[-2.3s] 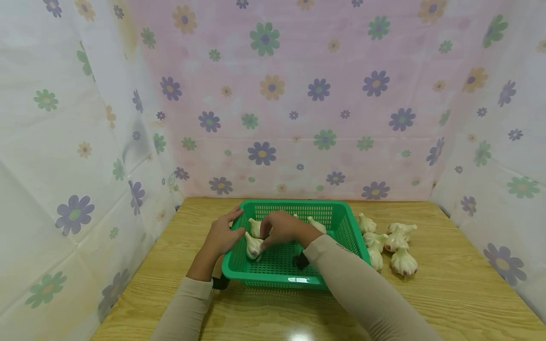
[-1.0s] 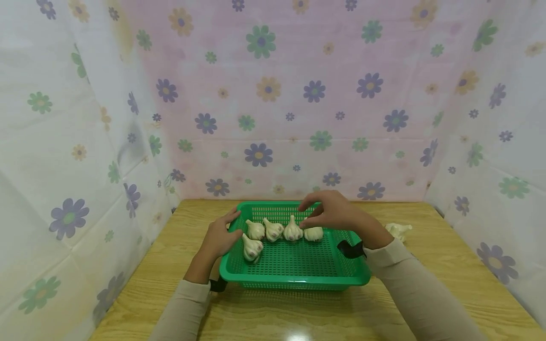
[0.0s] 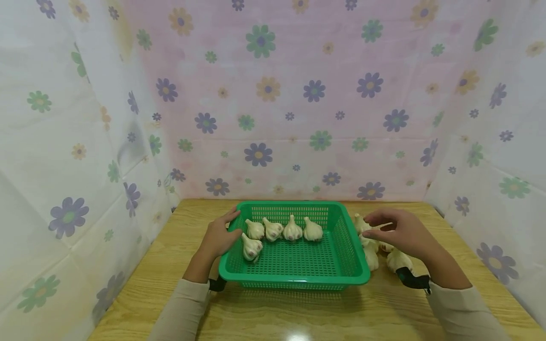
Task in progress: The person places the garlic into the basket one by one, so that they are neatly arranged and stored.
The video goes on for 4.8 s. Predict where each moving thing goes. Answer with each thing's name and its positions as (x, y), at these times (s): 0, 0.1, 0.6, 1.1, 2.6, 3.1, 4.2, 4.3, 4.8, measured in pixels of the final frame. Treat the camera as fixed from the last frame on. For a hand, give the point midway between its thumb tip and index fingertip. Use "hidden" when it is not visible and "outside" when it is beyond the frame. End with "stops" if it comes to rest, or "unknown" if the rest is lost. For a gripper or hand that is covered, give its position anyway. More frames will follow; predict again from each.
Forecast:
white garlic bulb: (398, 261) (398, 261) (398, 261) (398, 261) (398, 263) (401, 263) (406, 246) (404, 244) (386, 229)
right hand: (370, 229) (376, 230) (401, 240) (408, 247) (407, 257) (408, 253) (411, 235) (408, 232) (389, 219)

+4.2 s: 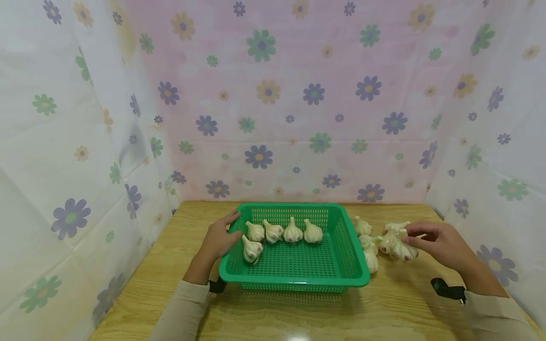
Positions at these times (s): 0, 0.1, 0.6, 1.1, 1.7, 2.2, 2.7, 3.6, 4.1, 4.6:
white garlic bulb: (405, 248) (403, 246) (385, 231) (363, 220) (332, 218) (307, 227) (291, 232) (277, 246) (276, 249) (275, 250)
right hand: (410, 237) (407, 234) (388, 221) (365, 210) (333, 210) (311, 218) (295, 223) (280, 238) (279, 241) (279, 243)

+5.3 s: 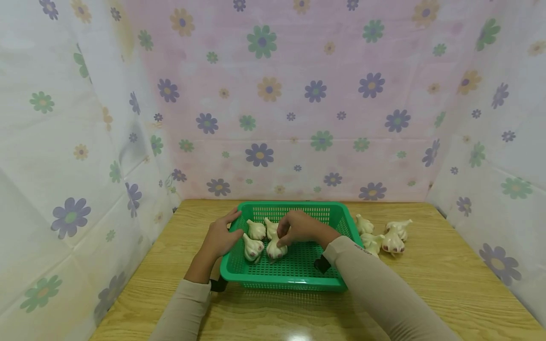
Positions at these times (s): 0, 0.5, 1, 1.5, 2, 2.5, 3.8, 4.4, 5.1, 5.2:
right hand: (283, 245) (282, 244) (283, 236) (287, 229) (315, 218) (354, 213) (401, 223) (400, 229) (398, 232) (399, 234)

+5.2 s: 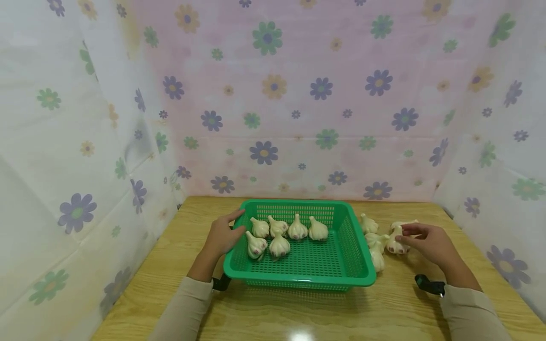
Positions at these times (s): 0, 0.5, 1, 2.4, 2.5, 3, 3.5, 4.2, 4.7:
white garlic bulb: (397, 243) (396, 245) (395, 248) (400, 236) (400, 235) (395, 228) (373, 214) (338, 217) (320, 226)
right hand: (404, 234) (405, 238) (402, 242) (407, 234) (407, 232) (401, 225) (382, 212) (353, 219) (333, 227)

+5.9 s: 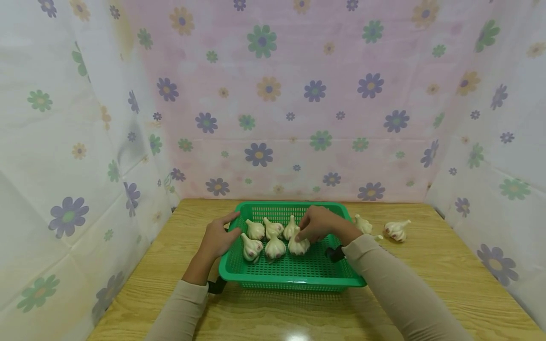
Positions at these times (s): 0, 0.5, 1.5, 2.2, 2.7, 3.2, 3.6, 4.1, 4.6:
right hand: (302, 239) (299, 238) (301, 237) (318, 216) (335, 211) (364, 209) (378, 209) (376, 216) (374, 217)

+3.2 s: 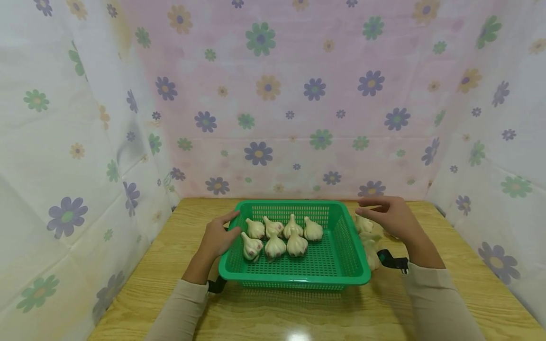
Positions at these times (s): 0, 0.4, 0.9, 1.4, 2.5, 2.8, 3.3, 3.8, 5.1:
white garlic bulb: (363, 224) (363, 224) (363, 224) (363, 224) (366, 224) (365, 224) (371, 223) (375, 215) (357, 203)
right hand: (364, 208) (378, 208) (377, 214) (374, 216) (380, 220) (372, 220) (376, 221) (382, 213) (364, 202)

